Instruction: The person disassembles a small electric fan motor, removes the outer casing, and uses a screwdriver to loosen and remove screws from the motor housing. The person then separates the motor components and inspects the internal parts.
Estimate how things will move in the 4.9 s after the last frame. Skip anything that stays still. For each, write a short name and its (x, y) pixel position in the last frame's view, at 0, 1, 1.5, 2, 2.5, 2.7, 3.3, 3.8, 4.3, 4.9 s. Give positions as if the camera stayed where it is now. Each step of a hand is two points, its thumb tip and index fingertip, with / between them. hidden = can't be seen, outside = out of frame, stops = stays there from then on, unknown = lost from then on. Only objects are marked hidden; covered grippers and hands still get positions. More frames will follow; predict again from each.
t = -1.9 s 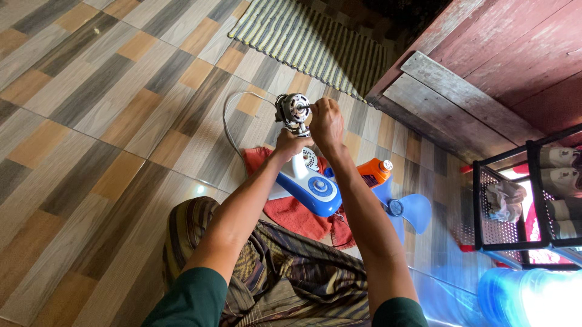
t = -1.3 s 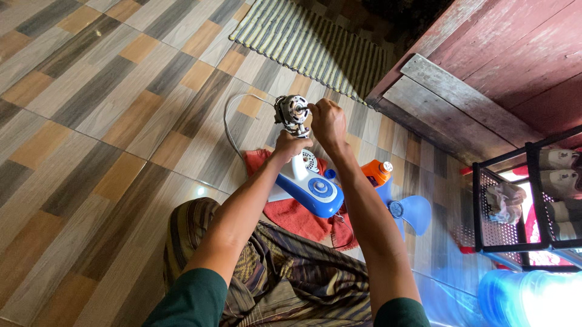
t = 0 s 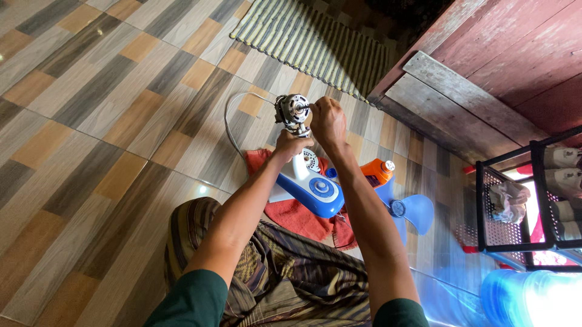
right hand: (312, 105)/(318, 109) (312, 98)/(316, 115) (315, 110)/(314, 105) (315, 110)/(313, 105) (312, 107)/(316, 111) (313, 104)/(319, 114) (314, 102)/(315, 120) (312, 103)/(317, 116) (312, 109)/(315, 109) (315, 112)/(314, 107)

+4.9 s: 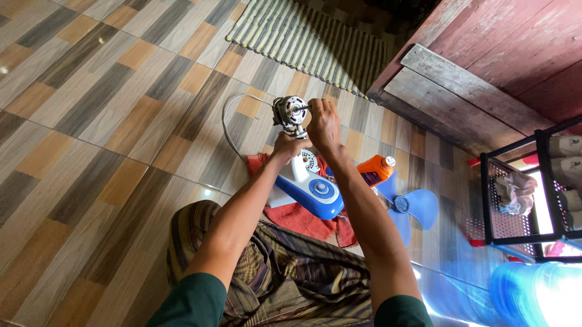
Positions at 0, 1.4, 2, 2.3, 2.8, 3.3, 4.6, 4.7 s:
blue and white fan body with exposed motor: (297, 159) (308, 151) (312, 149) (321, 151) (324, 166) (310, 172) (295, 175) (295, 174)
left hand: (310, 143)/(306, 138) (323, 132)/(315, 129) (335, 136)/(313, 136) (324, 134)/(310, 142) (276, 116)/(294, 130) (272, 112)/(299, 123) (285, 124)/(299, 133) (281, 124)/(289, 127)
right hand: (312, 111)/(311, 106) (289, 161)/(312, 137) (298, 160)/(309, 142) (311, 163)/(314, 144) (322, 181)/(311, 168) (318, 192)/(299, 170) (296, 190)/(284, 174) (296, 190)/(283, 176)

